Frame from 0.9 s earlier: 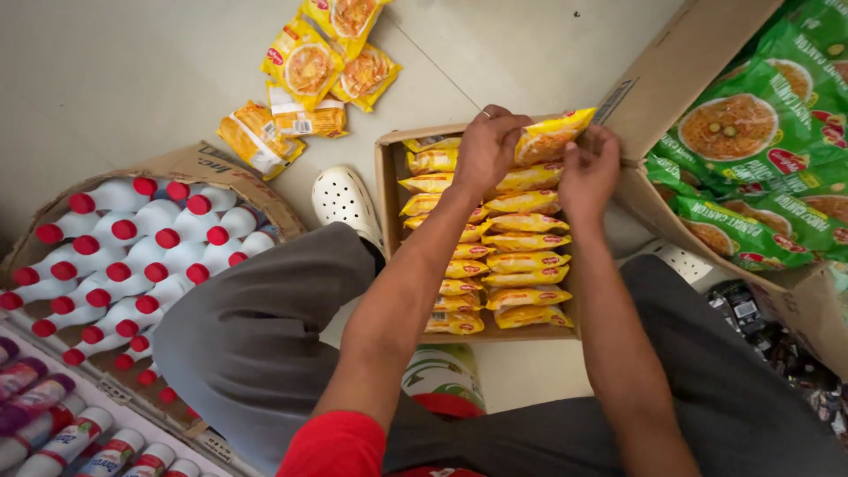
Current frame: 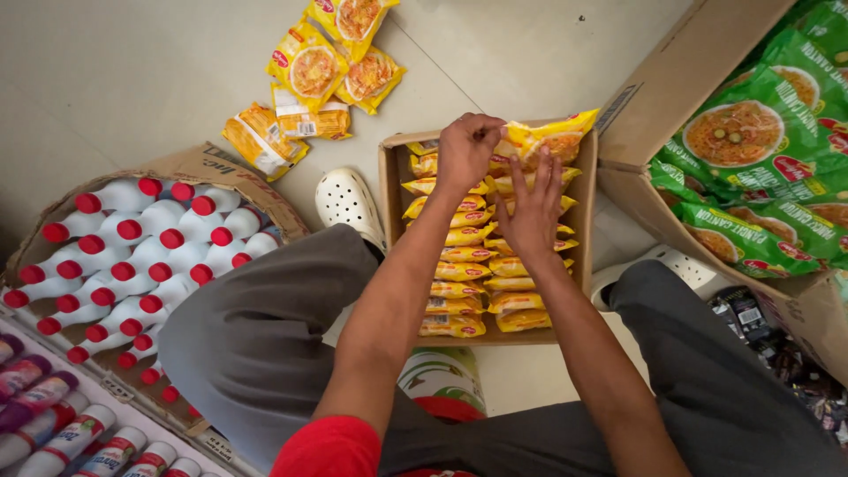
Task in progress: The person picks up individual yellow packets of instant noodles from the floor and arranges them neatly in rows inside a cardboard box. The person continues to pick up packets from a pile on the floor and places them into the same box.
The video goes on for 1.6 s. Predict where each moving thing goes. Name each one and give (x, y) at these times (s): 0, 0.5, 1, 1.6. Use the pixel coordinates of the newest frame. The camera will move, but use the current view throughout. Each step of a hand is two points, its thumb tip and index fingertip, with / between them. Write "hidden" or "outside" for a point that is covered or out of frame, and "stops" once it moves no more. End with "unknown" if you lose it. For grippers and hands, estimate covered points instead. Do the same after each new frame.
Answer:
yellow instant noodle packet: (371, 78) (371, 78) (371, 78) (360, 97)
left hand: (497, 129)/(499, 122) (432, 90)/(434, 86) (355, 102)/(357, 109) (350, 104)/(355, 116)
right hand: (497, 198)/(513, 156) (487, 184)/(507, 153) (385, 102)/(399, 67) (385, 95)/(384, 86)

